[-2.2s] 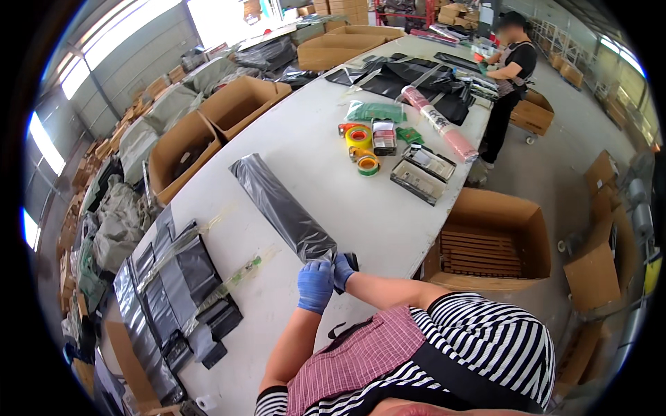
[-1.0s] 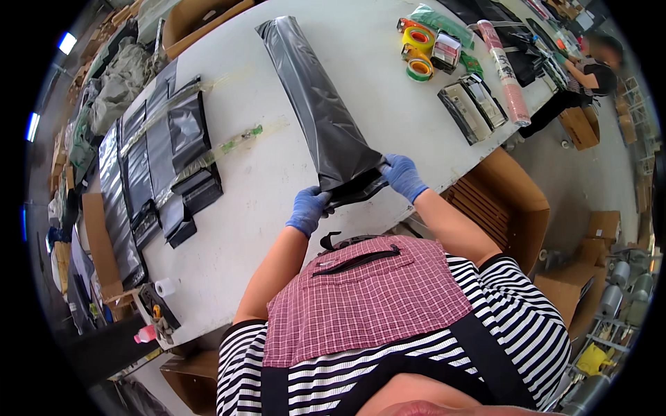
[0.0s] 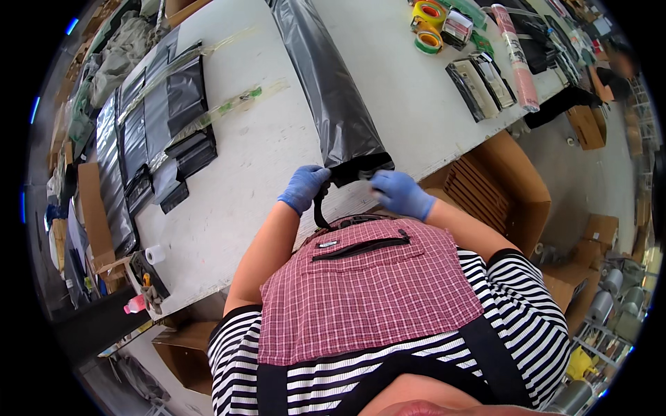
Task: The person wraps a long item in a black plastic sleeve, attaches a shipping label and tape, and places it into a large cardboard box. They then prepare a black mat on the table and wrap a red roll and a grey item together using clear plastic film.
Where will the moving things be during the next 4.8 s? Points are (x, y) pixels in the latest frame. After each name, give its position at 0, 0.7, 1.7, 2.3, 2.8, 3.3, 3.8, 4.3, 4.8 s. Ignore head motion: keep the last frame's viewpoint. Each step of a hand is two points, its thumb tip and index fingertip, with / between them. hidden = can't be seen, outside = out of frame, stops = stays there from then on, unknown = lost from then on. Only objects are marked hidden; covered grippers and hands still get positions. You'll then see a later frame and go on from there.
long black plastic package: (328, 85) (331, 76) (322, 55) (344, 89) (343, 85) (344, 86) (373, 77) (369, 65) (369, 65)
white shipping label: (471, 89) (471, 89) (471, 89) (471, 89) (459, 88) (459, 87) (468, 68) (418, 97) (420, 102)
left hand: (329, 173)/(329, 180) (333, 157)/(351, 148) (309, 109)/(293, 104) (354, 162)/(327, 151) (351, 165)/(321, 156) (351, 162)/(323, 154) (353, 135)/(330, 122) (419, 127)/(414, 121) (429, 135)/(396, 99)
right hand: (374, 194)/(374, 188) (416, 163)/(410, 151) (365, 97)/(372, 94) (414, 135)/(411, 130) (467, 103)/(466, 100) (466, 104)/(463, 102) (471, 89)/(469, 88) (437, 128)/(430, 123) (440, 117)/(430, 123)

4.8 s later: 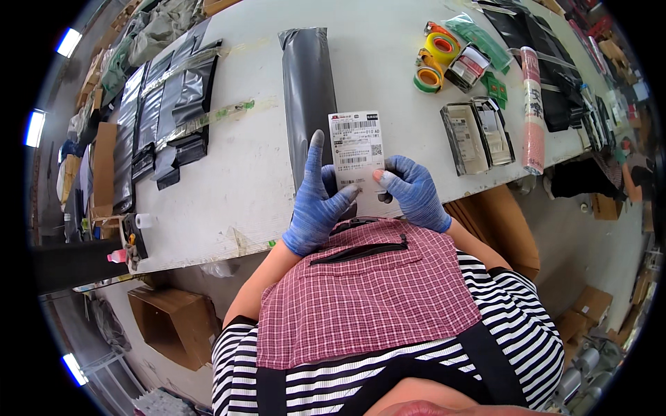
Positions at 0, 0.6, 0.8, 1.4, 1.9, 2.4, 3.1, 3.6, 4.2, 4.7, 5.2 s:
white shipping label: (357, 152) (332, 144) (334, 145) (340, 143) (374, 160) (320, 104) (314, 93) (312, 100) (325, 99) (316, 101) (316, 101)
white label backing paper: hidden hidden hidden hidden hidden (409, 143) (433, 172) (440, 183) (413, 169) (370, 174) hidden
left hand: (357, 188)/(338, 143) (342, 182)/(324, 140) (343, 181)/(324, 138) (346, 177)/(326, 136) (364, 184)/(363, 179) (298, 119)/(300, 115) (351, 127)/(350, 98) (368, 146)/(356, 111) (343, 116)/(336, 93) (356, 172)/(359, 158) (306, 338)/(307, 341)
right hand: (380, 170)/(374, 172) (379, 178)/(369, 181) (378, 178)/(370, 181) (379, 176)/(372, 182) (372, 180)/(368, 180) (440, 161)/(442, 162) (446, 185)/(447, 188) (443, 189)/(444, 190) (418, 179)/(419, 177) (387, 161)/(384, 158) (433, 82)/(440, 78)

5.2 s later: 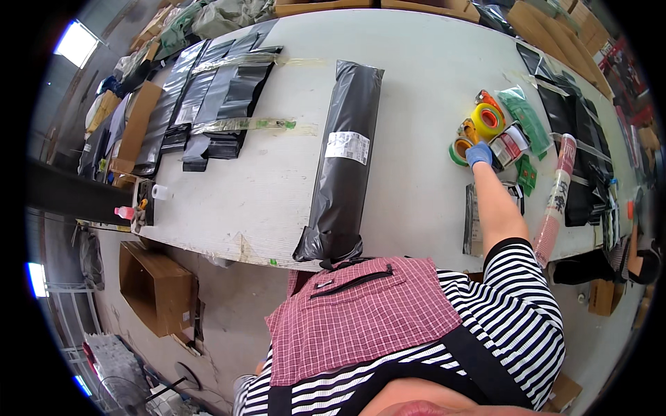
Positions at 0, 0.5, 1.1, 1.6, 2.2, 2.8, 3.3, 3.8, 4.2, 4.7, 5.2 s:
long black plastic package: (346, 161) (346, 161) (346, 161) (349, 166) (298, 152) (280, 155) (250, 144) (247, 146) (244, 145) (244, 152) (296, 197)
white shipping label: (348, 147) (348, 147) (348, 147) (348, 147) hidden hidden (253, 133) (243, 132) (241, 132) (236, 135) (280, 175)
orange dispenser with green tape: (464, 146) (413, 187) (391, 257) (400, 234) (292, 207) (386, 241) (299, 201) (303, 198) (330, 185) (395, 173) (362, 181)
left hand: (273, 351)/(273, 355) (322, 205)/(345, 225) (349, 250)/(352, 255) (315, 229)/(303, 208) (299, 239)/(279, 216) (284, 239)/(262, 206) (251, 223)/(229, 188) (240, 217)/(220, 182) (237, 214)/(221, 178) (240, 212)/(241, 196) (263, 165)/(294, 165)
right hand: (464, 149)/(472, 146) (416, 195)/(418, 168) (385, 280)/(393, 246) (399, 250)/(404, 225) (287, 225)/(291, 199) (366, 258)/(371, 232) (279, 225)/(266, 198) (255, 206)/(263, 199) (280, 198)/(288, 190) (307, 173)/(322, 161) (315, 241)/(318, 243)

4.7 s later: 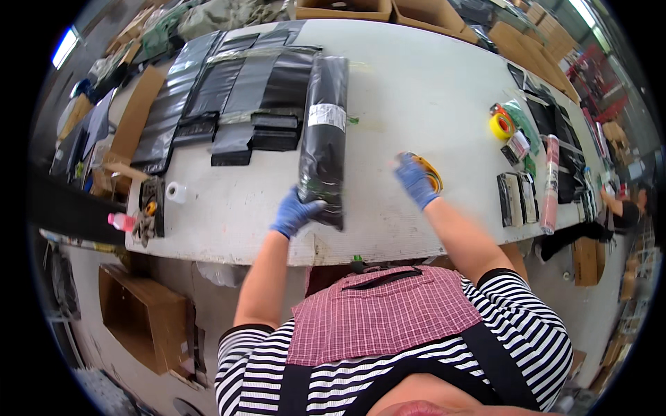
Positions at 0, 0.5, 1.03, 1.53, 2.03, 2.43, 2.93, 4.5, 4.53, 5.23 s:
long black plastic package: (325, 137) (388, 186) (518, 236) (575, 406) hidden hidden hidden hidden hidden hidden
white shipping label: (327, 116) (391, 163) (543, 229) hidden hidden hidden hidden hidden hidden hidden
orange dispenser with green tape: (426, 174) (391, 181) (391, 181) (391, 181) (391, 181) (391, 181) (391, 181) (391, 181) (391, 181) (444, 143)
left hand: (323, 201)/(315, 185) (351, 152)/(377, 156) (528, 200)/(525, 201) (590, 377)/(600, 367) (501, 295)/(500, 290) (448, 286)/(448, 277) (400, 215)/(400, 203) (462, 167)/(460, 149) (462, 167)/(460, 149) (474, 155)/(464, 146)
right hand: (393, 164)/(400, 154) (426, 222)/(413, 227) (501, 325)/(508, 299) outside/(543, 410) (463, 366)/(459, 370) (455, 345)/(456, 346) (461, 289)/(457, 287) (537, 235)/(532, 243) stops

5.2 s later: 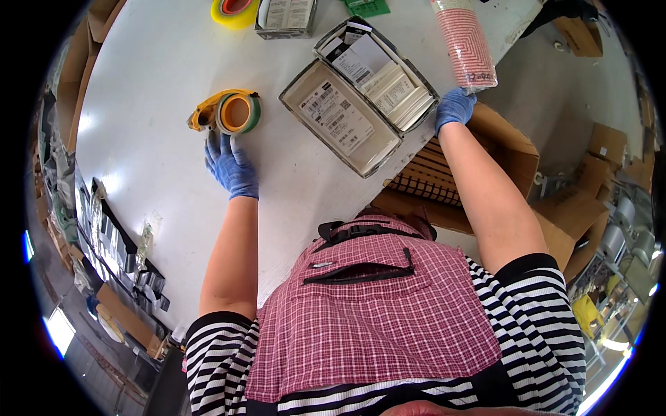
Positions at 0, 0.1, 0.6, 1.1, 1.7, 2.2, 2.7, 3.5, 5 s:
red patterned roll: (464, 40) (464, 40) (464, 40) (464, 40) (532, 53) (128, 206) (143, 324) stops
brown slatted mat: (429, 179) (429, 179) (429, 179) (429, 179) (429, 179) (429, 179) (429, 179) (440, 166) (340, 335)
left hand: (237, 137)/(225, 126) (235, 134)/(225, 124) (227, 137)/(222, 126) (264, 201)/(248, 186) (294, 221)/(274, 203) (291, 217)/(279, 200) (343, 233)/(355, 217) (342, 230)/(346, 219) (354, 228)/(358, 217)
right hand: (468, 84)/(467, 89) (467, 84)/(467, 89) (457, 87)/(465, 89) (492, 52)/(511, 50) (541, 53)/(499, 35) (296, 384)/(238, 329) (387, 255)/(385, 248) (414, 183)/(407, 189) (438, 175)/(431, 170)

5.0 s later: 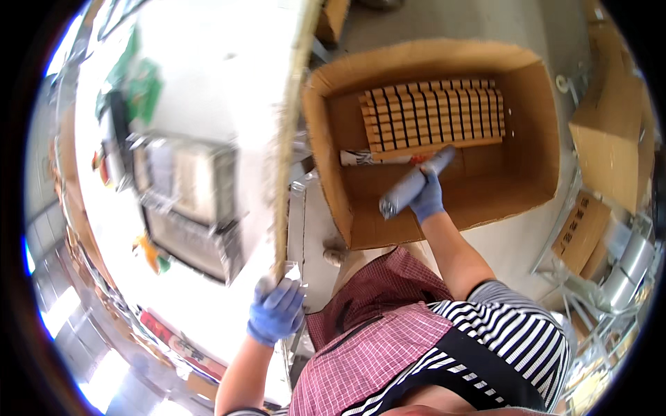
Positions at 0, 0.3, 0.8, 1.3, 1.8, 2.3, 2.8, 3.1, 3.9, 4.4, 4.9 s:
grey rolled mat: (416, 182) (353, 269) (192, 398) (189, 408) (189, 408) outside outside outside (194, 394) (174, 348) (120, 311)
clear plastic wrapper: (416, 182) (353, 269) (192, 398) (189, 408) (189, 408) outside outside outside (210, 399) (215, 337) (308, 363)
left hand: (300, 305)/(301, 291) (305, 291)/(305, 281) outside/(175, 403) (200, 402)/(179, 396) (203, 405)/(177, 410) outside outside outside (207, 400)/(202, 403) (229, 343)/(224, 338) (319, 375)/(319, 371)
right hand: (423, 167)/(415, 163) (339, 307)/(330, 278) (229, 394)/(209, 378) outside (200, 411)/(186, 407) outside outside outside (207, 394)/(202, 391) (194, 379)/(168, 360) (65, 317)/(66, 300)

